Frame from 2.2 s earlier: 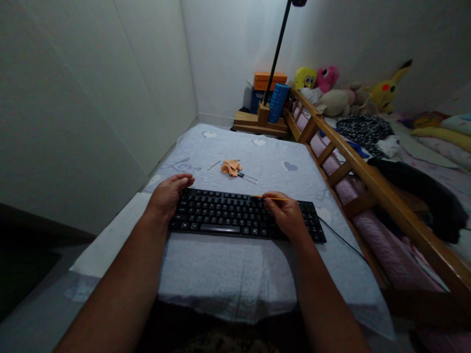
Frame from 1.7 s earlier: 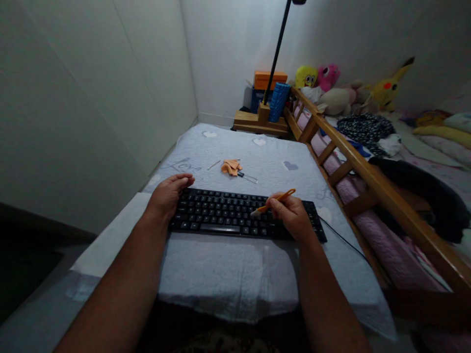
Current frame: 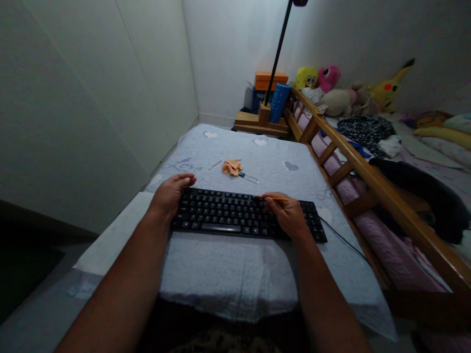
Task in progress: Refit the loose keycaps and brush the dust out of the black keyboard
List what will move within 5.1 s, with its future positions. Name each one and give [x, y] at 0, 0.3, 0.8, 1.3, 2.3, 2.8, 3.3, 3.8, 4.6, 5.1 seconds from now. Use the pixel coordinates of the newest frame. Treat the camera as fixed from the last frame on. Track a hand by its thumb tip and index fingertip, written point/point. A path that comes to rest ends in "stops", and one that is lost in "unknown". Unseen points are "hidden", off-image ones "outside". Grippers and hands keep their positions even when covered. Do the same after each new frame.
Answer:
small orange-handled brush: [270, 198] [268, 207] [275, 197] [273, 202] [280, 204] [285, 199] [284, 210] [287, 201] [288, 211] [286, 217]
right hand: [266, 198]/[261, 198] [263, 204]/[261, 213] [273, 195]/[266, 201] [268, 202]/[265, 211] [276, 200]/[272, 210] [280, 198]/[274, 198] [279, 205]/[279, 220] [284, 199]/[279, 206] [283, 206]/[281, 219] [282, 212]/[281, 225]

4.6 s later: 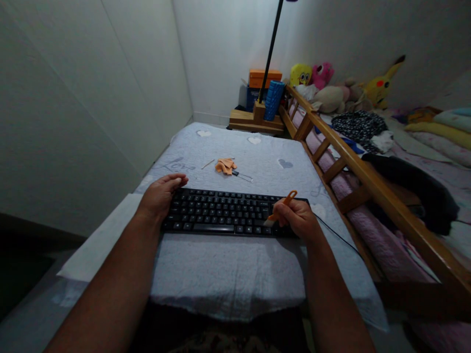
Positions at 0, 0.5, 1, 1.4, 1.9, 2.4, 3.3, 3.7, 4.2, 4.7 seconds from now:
small orange-handled brush: [280, 209] [279, 215] [274, 214] [281, 214] [276, 207] [276, 216] [280, 215] [282, 214] [282, 217] [287, 198]
right hand: [276, 204]/[274, 217] [274, 210]/[274, 223] [269, 211]/[268, 217] [275, 212]/[275, 214] [271, 207]/[267, 207] [272, 214]/[269, 220] [276, 214]/[277, 221] [278, 213]/[280, 219] [277, 215]/[280, 222] [282, 196]/[278, 198]

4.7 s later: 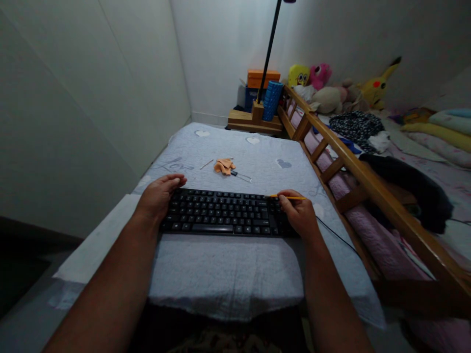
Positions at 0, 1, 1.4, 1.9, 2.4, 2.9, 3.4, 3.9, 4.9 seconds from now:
small orange-handled brush: [286, 198] [292, 201] [290, 202] [291, 197] [289, 209] [287, 198] [290, 212] [292, 220] [296, 200]
right hand: [281, 196]/[277, 198] [289, 198]/[286, 206] [286, 199]/[284, 207] [288, 192]/[283, 199] [285, 208]/[281, 213] [281, 197]/[277, 199] [283, 209]/[284, 218] [286, 214]/[289, 225] [291, 198]/[287, 200]

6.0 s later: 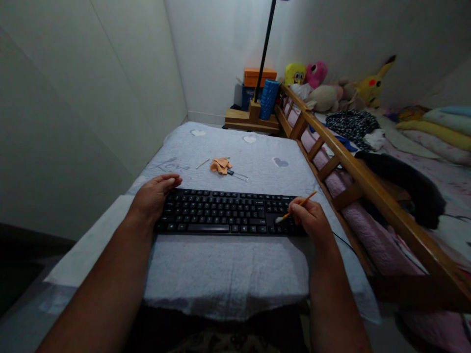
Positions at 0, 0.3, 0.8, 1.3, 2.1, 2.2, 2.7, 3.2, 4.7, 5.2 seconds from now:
small orange-handled brush: [296, 207] [298, 212] [295, 213] [305, 198] [297, 198] [300, 200] [300, 201] [300, 200] [300, 207] [304, 202]
right hand: [290, 205]/[289, 212] [294, 207]/[293, 215] [289, 210]/[291, 218] [295, 196]/[291, 197] [292, 196]/[289, 201] [295, 196]/[291, 202] [295, 196]/[292, 204] [295, 195]/[292, 203] [295, 203]/[296, 212] [298, 199]/[295, 206]

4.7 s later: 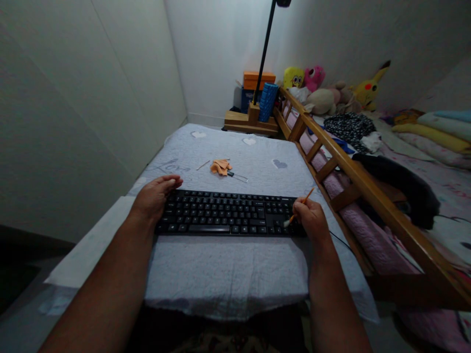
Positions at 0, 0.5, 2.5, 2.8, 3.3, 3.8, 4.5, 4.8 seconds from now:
right hand: [294, 204]/[296, 213] [297, 200]/[295, 207] [302, 197]/[299, 205] [294, 197]/[293, 206] [299, 199]/[299, 209] [292, 197]/[290, 204] [294, 208]/[297, 216] [298, 203]/[299, 213]

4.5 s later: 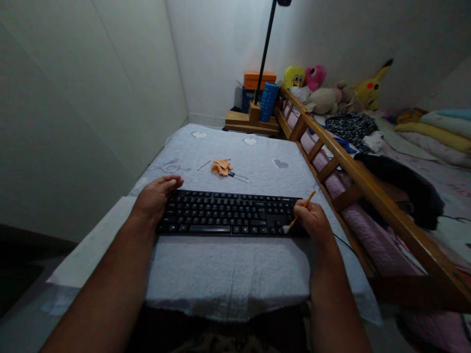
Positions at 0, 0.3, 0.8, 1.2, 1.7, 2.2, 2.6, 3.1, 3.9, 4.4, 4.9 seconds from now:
small orange-handled brush: [300, 213] [305, 208] [302, 208] [296, 213] [301, 211] [299, 210] [292, 211] [289, 212] [291, 210] [317, 203] [298, 201]
right hand: [295, 208]/[298, 217] [299, 204]/[300, 214] [294, 204]/[294, 213] [289, 208]/[291, 216] [295, 207]/[295, 212] [293, 205]/[292, 211] [286, 207]/[287, 213] [283, 208]/[283, 213] [285, 206]/[284, 211] [310, 199]/[304, 201] [290, 197]/[290, 202]

